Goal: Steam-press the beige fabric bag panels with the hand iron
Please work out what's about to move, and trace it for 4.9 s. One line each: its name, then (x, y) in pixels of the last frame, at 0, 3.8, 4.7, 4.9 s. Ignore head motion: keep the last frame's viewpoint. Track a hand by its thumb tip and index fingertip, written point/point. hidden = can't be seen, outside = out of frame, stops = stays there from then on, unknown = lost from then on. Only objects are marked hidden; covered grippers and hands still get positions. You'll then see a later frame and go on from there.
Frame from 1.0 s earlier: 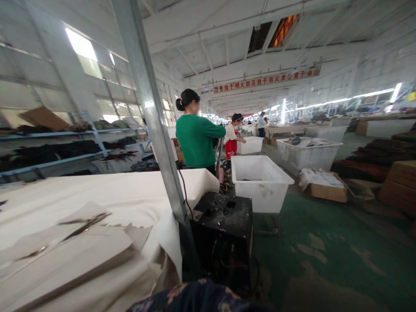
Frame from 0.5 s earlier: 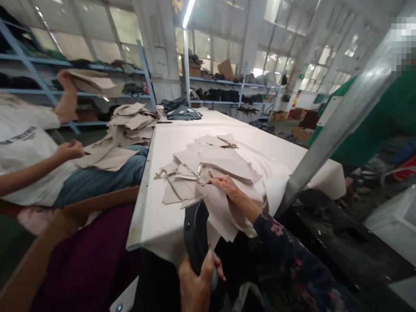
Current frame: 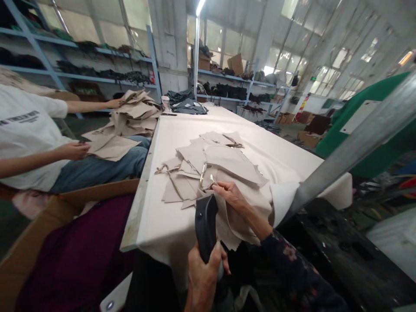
black hand iron: (207, 230) hidden (228, 211) (237, 217)
beige fabric bag panel with zipper: (235, 180) (232, 160) (224, 182) (223, 186)
right hand: (214, 188)/(211, 192) (247, 177)/(257, 169) (262, 182)/(260, 179) (262, 192)/(258, 184)

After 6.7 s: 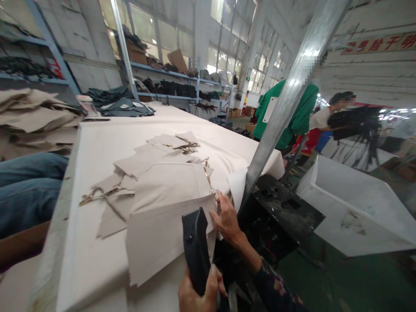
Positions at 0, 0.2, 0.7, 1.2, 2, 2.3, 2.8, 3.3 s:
black hand iron: (196, 249) (187, 248) (183, 246) (192, 240) (187, 254) (214, 255) (248, 252) (248, 237)
beige fabric bag panel with zipper: (169, 212) (171, 213) (170, 212) (174, 223) (195, 217) (219, 220) (224, 241) (228, 247)
left hand: (214, 260)/(213, 267) (205, 260)/(206, 268) (202, 256)/(201, 262) (212, 248)/(208, 254) (211, 266)/(207, 270) (237, 275)/(228, 272) (268, 274)/(261, 277) (267, 257)/(264, 270)
right hand: (213, 210)/(213, 192) (213, 205)/(212, 188) (215, 199)/(211, 205) (217, 215)/(217, 217) (212, 236)/(216, 246) (250, 224)/(256, 208) (263, 234)/(253, 215) (269, 243)/(253, 224)

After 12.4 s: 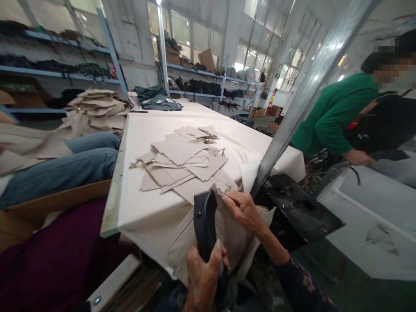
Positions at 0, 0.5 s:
right hand: (225, 197)/(235, 209) (239, 202)/(249, 215)

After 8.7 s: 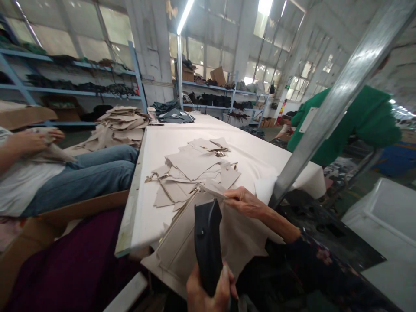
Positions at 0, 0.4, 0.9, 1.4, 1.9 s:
black hand iron: hidden (199, 239) (192, 246) (183, 249) (183, 248)
beige fabric bag panel with zipper: (221, 238) (228, 249) (232, 245) (232, 182) (210, 188)
right hand: (223, 201)/(230, 210) (230, 218)/(230, 227) (237, 203)/(244, 215) (225, 175)/(216, 170) (209, 210)/(205, 207)

